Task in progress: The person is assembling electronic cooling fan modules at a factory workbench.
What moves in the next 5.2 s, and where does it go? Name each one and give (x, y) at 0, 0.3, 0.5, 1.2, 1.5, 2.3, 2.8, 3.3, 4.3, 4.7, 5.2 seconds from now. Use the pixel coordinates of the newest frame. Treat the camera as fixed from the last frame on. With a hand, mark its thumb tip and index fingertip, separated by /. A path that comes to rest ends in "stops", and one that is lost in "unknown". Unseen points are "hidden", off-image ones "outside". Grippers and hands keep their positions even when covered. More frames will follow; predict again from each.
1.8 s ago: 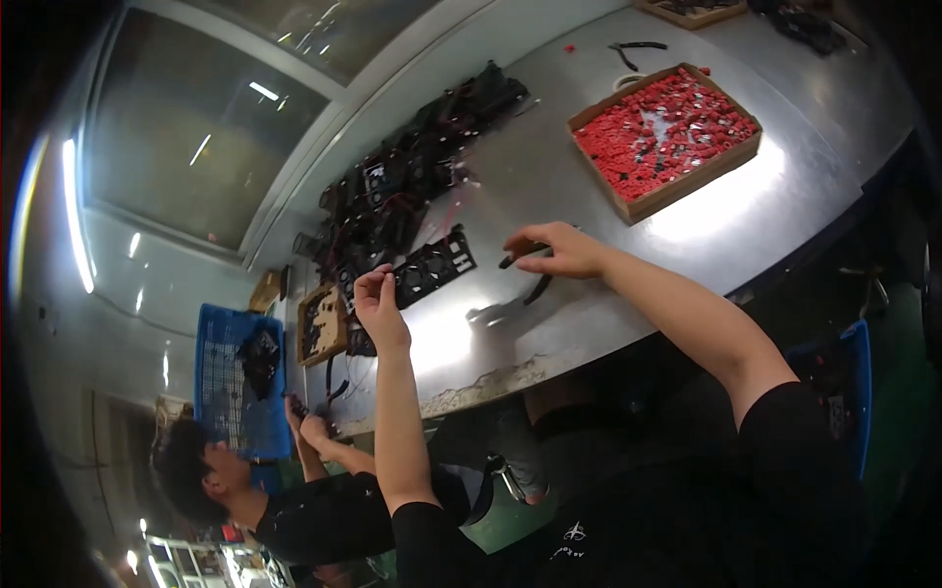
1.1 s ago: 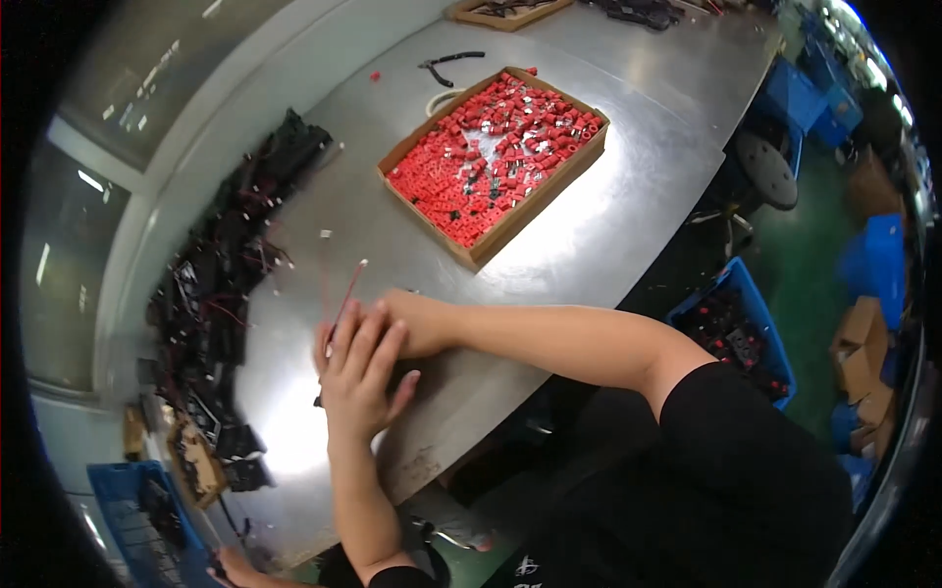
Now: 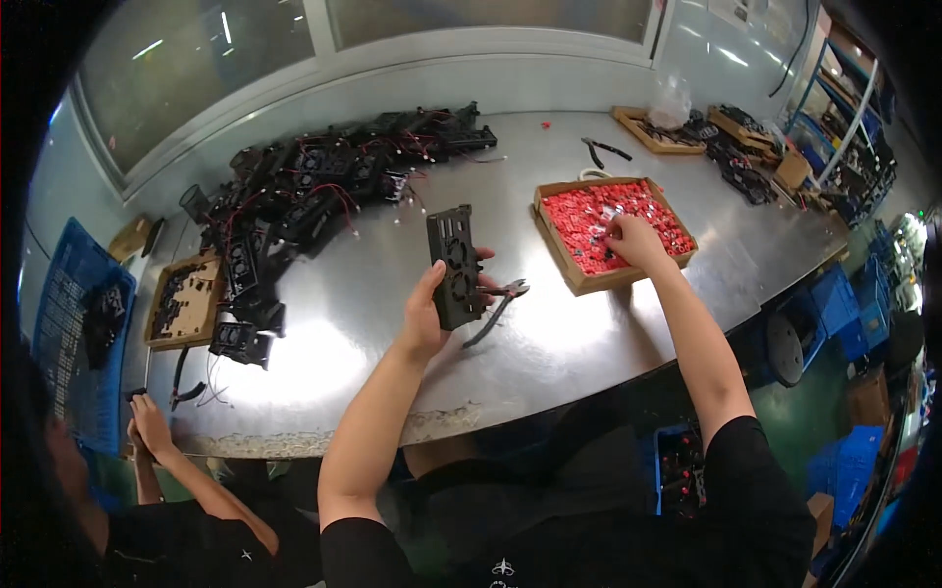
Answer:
black dual-fan module with red wires: (455, 268) (450, 278) (457, 284) (472, 298) (472, 299) (476, 301) (535, 350) (540, 346) (530, 343) stops
small red plastic connector: hidden (534, 215) (496, 255) (491, 277) (492, 273) (492, 275) hidden hidden (551, 334) stops
left hand: (441, 260)/(474, 241) (422, 261)/(466, 248) (432, 255)/(477, 258) (477, 295)/(468, 260) (478, 297)/(468, 263) (489, 307)/(474, 266) (548, 368)/(545, 318) (547, 365)/(556, 325) (542, 374)/(541, 316) (537, 377)/(541, 321) (539, 380)/(540, 324)
right hand: (607, 237)/(611, 230) (534, 224)/(538, 212) (498, 267)/(499, 248) (493, 272)/(495, 270) (489, 270)/(493, 269) (490, 278)/(491, 275) (568, 325)/(549, 334) (584, 286)/(570, 279) (541, 269)/(515, 292) (540, 271)/(518, 289) (545, 282)/(527, 295)

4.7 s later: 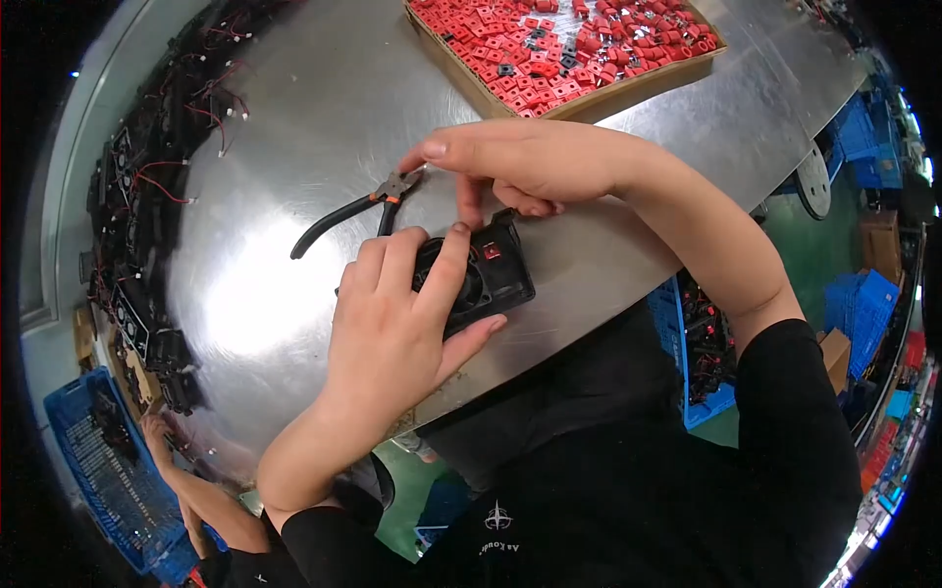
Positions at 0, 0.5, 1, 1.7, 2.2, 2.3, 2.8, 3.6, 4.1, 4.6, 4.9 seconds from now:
black dual-fan module with red wires: (453, 282) (453, 285) (482, 298) (460, 272) (457, 275) (459, 273) (459, 275) (450, 272) (442, 270) stops
small red plastic connector: (490, 251) (491, 252) (526, 273) (500, 242) (500, 245) (503, 244) (502, 245) (488, 236) hidden hidden hidden
small red plastic cap: hidden hidden hidden hidden (528, 67) (505, 72) (461, 127) (458, 154) (461, 222) (468, 223) (471, 223)
left hand: (485, 319)/(463, 231) (490, 322)/(462, 236) (520, 335)/(492, 256) (511, 303)/(470, 233) (507, 307)/(470, 237) (509, 311)/(472, 233) (508, 311)/(470, 234) (499, 301)/(459, 232) (490, 295)/(439, 223) stops
right hand: (425, 147)/(412, 172) (446, 157)/(436, 169) (472, 200)/(434, 186) (546, 64)/(543, 51) (537, 68)/(525, 51) (513, 79)/(502, 59) (480, 107)/(467, 91) (485, 151)/(474, 142) (499, 219)/(478, 214) (509, 231)/(483, 220) (524, 241)/(494, 221)

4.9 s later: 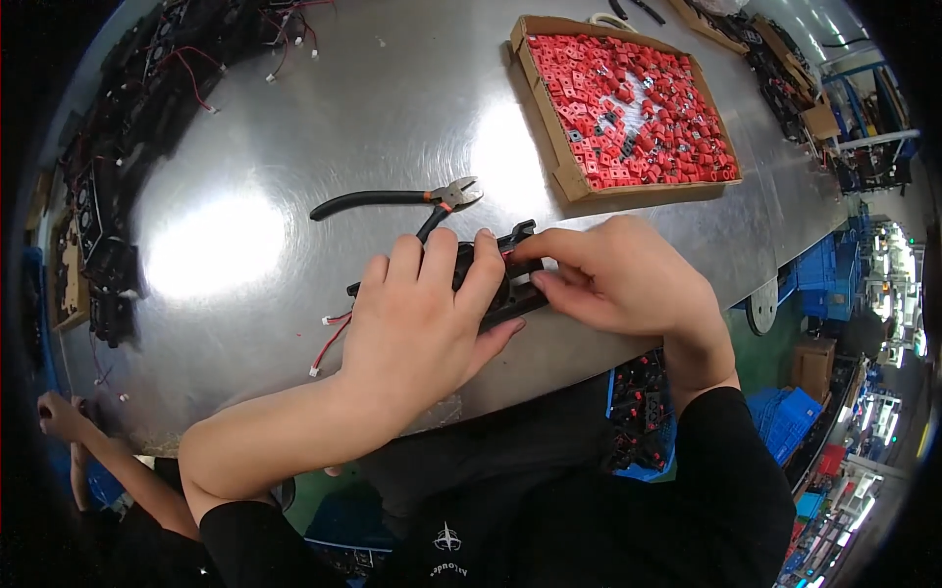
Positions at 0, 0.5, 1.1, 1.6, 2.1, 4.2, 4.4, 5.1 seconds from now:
black dual-fan module with red wires: (461, 284) (489, 327) (454, 270) (466, 258) (459, 257) (472, 275) (471, 254) (472, 244)
black-handled cutting pliers: (409, 203) (409, 203) (577, 110) (584, 204) (549, 193) (567, 163) (566, 140) (606, 171)
small red plastic cap: (509, 256) (506, 250) (503, 243) (504, 229) (506, 233) hidden (515, 251) (520, 222)
left hand: (495, 325)/(483, 248) (519, 365)/(509, 293) (497, 304)/(471, 234) (488, 291)/(482, 215) (487, 288)/(476, 221) (467, 298)/(464, 222) (476, 301)/(470, 222) (489, 280)/(469, 212)
right hand: (548, 287)/(527, 261) (550, 230)/(522, 191) (685, 104)/(548, 6) (770, 250)/(530, 46) (755, 263)/(519, 99) (658, 49)/(576, 217) (685, 52)/(547, 165) (789, 227)/(581, 108)

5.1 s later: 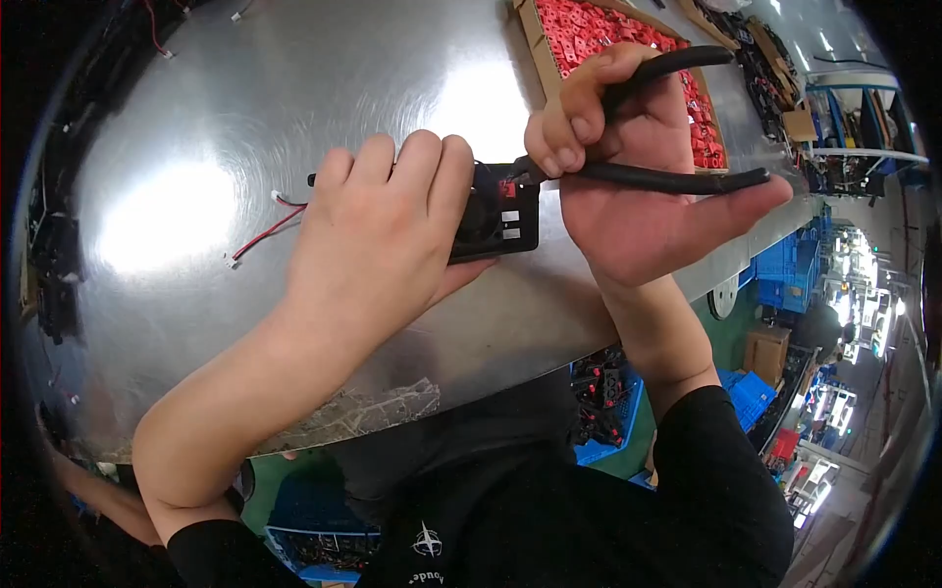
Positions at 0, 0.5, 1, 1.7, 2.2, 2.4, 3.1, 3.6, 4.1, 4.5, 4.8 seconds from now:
black dual-fan module with red wires: (449, 210) (442, 218) (443, 222) (442, 219) (458, 224) (458, 223) (447, 235) (443, 219) (442, 209) (442, 221) (432, 208)
black-handled cutting pliers: (626, 140) (609, 156) (604, 218) (634, 186) (636, 187) (623, 173) (601, 172) (648, 152) (612, 138) (598, 202) (656, 155)
small red plastic cap: (508, 188) (505, 191) (503, 194) (500, 197) (517, 214) (520, 213) (510, 204) (504, 197) (500, 183) (495, 184) (491, 184)
left hand: (465, 252)/(450, 173) (461, 253)/(445, 177) (461, 260)/(438, 189) (464, 264)/(441, 175) (464, 274)/(463, 184) (467, 273)/(464, 180) (437, 275)/(450, 190) (461, 262)/(447, 173) (462, 247)/(443, 162) (466, 258)/(446, 171) (450, 256)/(431, 155)
right hand: (805, 227)/(621, 64) (810, 256)/(573, 66) (780, 366)/(622, 146) (791, 311)/(550, 104) (799, 286)/(509, 139) (817, 249)/(552, 130) (760, 100)/(517, 251) (812, 212)/(655, 88) (792, 225)/(591, 64) (758, 340)/(558, 150) (756, 190)/(616, 85)

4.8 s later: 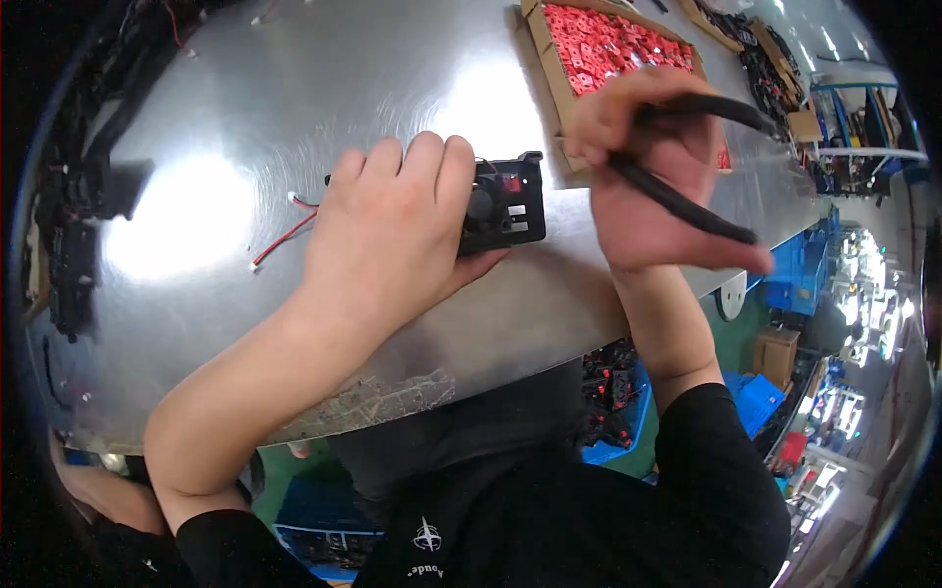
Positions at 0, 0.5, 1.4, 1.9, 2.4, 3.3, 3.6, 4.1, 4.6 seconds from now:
black dual-fan module with red wires: (456, 206) (453, 188) (368, 196) (352, 170) (411, 179) (486, 228) (502, 224) (507, 220) (510, 218)
black-handled cutting pliers: (662, 154) (599, 157) (588, 126) (575, 94) (633, 123) (566, 202) (598, 179) (581, 204) (556, 220)
small red plastic cap: (512, 184) (480, 176) hidden hidden hidden hidden hidden hidden hidden
left hand: (473, 252)/(456, 156) (430, 207)/(446, 140) (342, 234)/(286, 179) (302, 223)/(293, 175) (368, 221)/(352, 163) (497, 245)/(491, 178) (509, 241)/(491, 177) (511, 237)/(492, 176) (515, 236)/(493, 175)
right hand: (750, 182)/(627, 94) (636, 262)/(526, 101) (624, 204)/(525, 65) (602, 163)/(512, 44) (715, 201)/(534, 34) (751, 322)/(545, 165) (773, 250)/(600, 125) (803, 301)/(570, 140) (790, 339)/(543, 163)

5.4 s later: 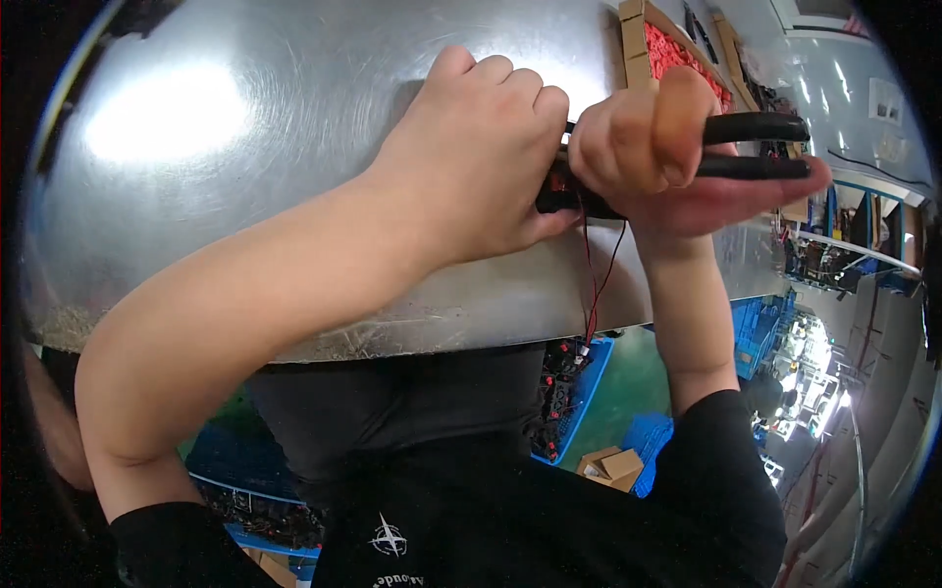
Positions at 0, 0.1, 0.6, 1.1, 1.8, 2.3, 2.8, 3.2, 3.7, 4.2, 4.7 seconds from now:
black dual-fan module with red wires: (567, 179) (562, 181) (568, 191) (581, 211) (573, 170) (575, 160) (572, 153) (566, 156) (533, 159) (574, 349) (580, 380)
black-handled cutting pliers: (692, 151) (685, 149) (685, 156) (690, 137) (692, 176) (696, 189) (688, 179) (698, 192) (589, 215) (498, 238) (498, 238)
left hand: (554, 198)/(533, 127) (551, 196)/(532, 129) (554, 208)/(531, 151) (558, 236)/(549, 156) (560, 195)/(554, 118) (558, 190)/(537, 119) (550, 188)/(525, 114) (554, 189)/(513, 121) (491, 201)/(513, 119) (477, 305)/(553, 198) (305, 286)/(289, 207)
right hand: (844, 187)/(680, 149) (831, 179)/(676, 166) (772, 124)/(681, 231) (876, 220)/(672, 149) (824, 308)/(728, 102) (810, 342)/(742, 147) (805, 341)/(707, 132) (800, 360)/(777, 148) (510, 229)/(569, 110) (554, 373)/(598, 334) (566, 385)/(585, 383)

